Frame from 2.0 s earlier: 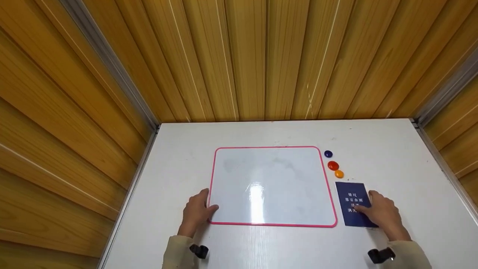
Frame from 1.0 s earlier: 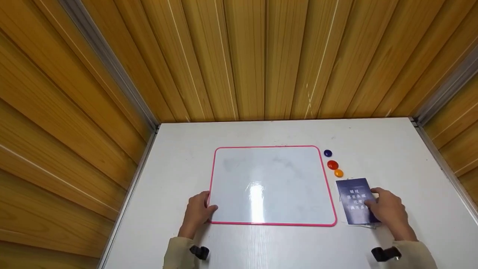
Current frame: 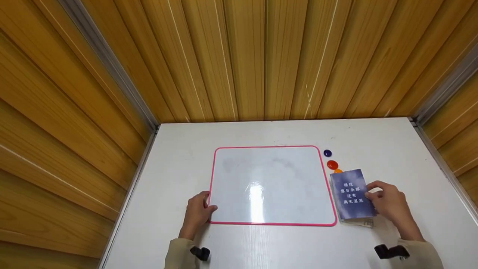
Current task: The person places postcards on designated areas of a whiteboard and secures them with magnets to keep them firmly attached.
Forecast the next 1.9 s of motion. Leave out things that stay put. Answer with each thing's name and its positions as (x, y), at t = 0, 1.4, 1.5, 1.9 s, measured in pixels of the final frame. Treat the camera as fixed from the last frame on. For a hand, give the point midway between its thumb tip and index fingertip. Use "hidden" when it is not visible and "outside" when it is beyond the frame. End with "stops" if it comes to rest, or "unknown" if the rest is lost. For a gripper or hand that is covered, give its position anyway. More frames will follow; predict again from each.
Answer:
dark blue postcard: (353, 194) (321, 185) (319, 184) (312, 181)
right hand: (371, 195) (336, 184) (334, 183) (328, 180)

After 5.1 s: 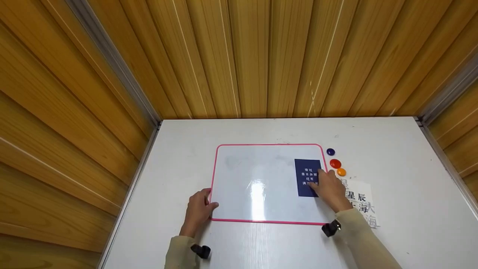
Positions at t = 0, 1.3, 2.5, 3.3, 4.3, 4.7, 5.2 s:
orange round magnet: (341, 172) (341, 172) (341, 172) (342, 172) (339, 166) (334, 163) (324, 159)
right hand: (318, 180) (340, 168) (345, 174) (347, 173) (344, 168) (338, 165) (328, 161)

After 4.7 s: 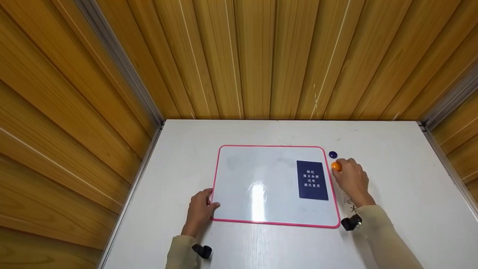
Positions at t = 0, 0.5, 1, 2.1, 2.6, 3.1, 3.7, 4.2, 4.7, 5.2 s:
orange round magnet: (336, 166) (326, 161) (318, 161) (311, 160) stops
right hand: (340, 168) (330, 164) (322, 163) (315, 162) (312, 162) (312, 163) (313, 163) (314, 161) (328, 162) (344, 169)

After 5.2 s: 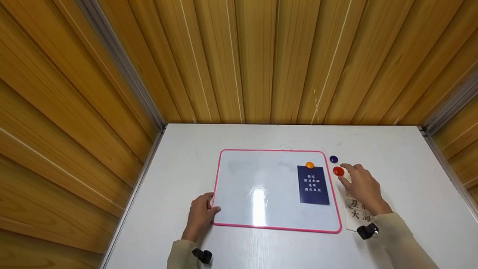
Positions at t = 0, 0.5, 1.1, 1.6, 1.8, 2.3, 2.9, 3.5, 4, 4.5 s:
right hand: (345, 174) (360, 187) (369, 200) (365, 207) (365, 209) (366, 210) (371, 208) (374, 208) (377, 206) (380, 207)

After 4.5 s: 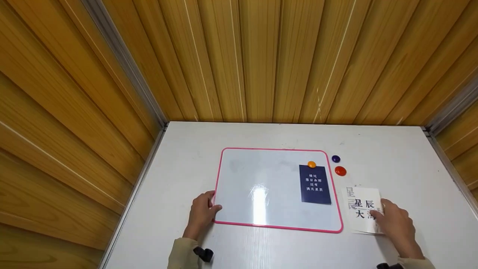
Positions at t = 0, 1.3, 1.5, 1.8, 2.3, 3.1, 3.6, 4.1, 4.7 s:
white postcard with four large characters: (365, 209) (367, 201) (367, 200) (365, 198) (359, 194) (338, 182) (324, 179) (303, 177) (286, 178)
right hand: (382, 207) (386, 197) (386, 195) (384, 193) (379, 189) (355, 176) (340, 173) (317, 171) (300, 172)

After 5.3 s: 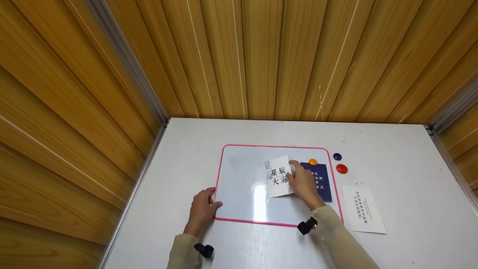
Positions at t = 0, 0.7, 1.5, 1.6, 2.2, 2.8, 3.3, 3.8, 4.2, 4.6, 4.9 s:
right hand: (292, 170) (285, 180) (282, 183) (282, 184) (281, 185) (279, 183) (279, 181) (280, 179) (282, 175) (289, 171) (295, 171)

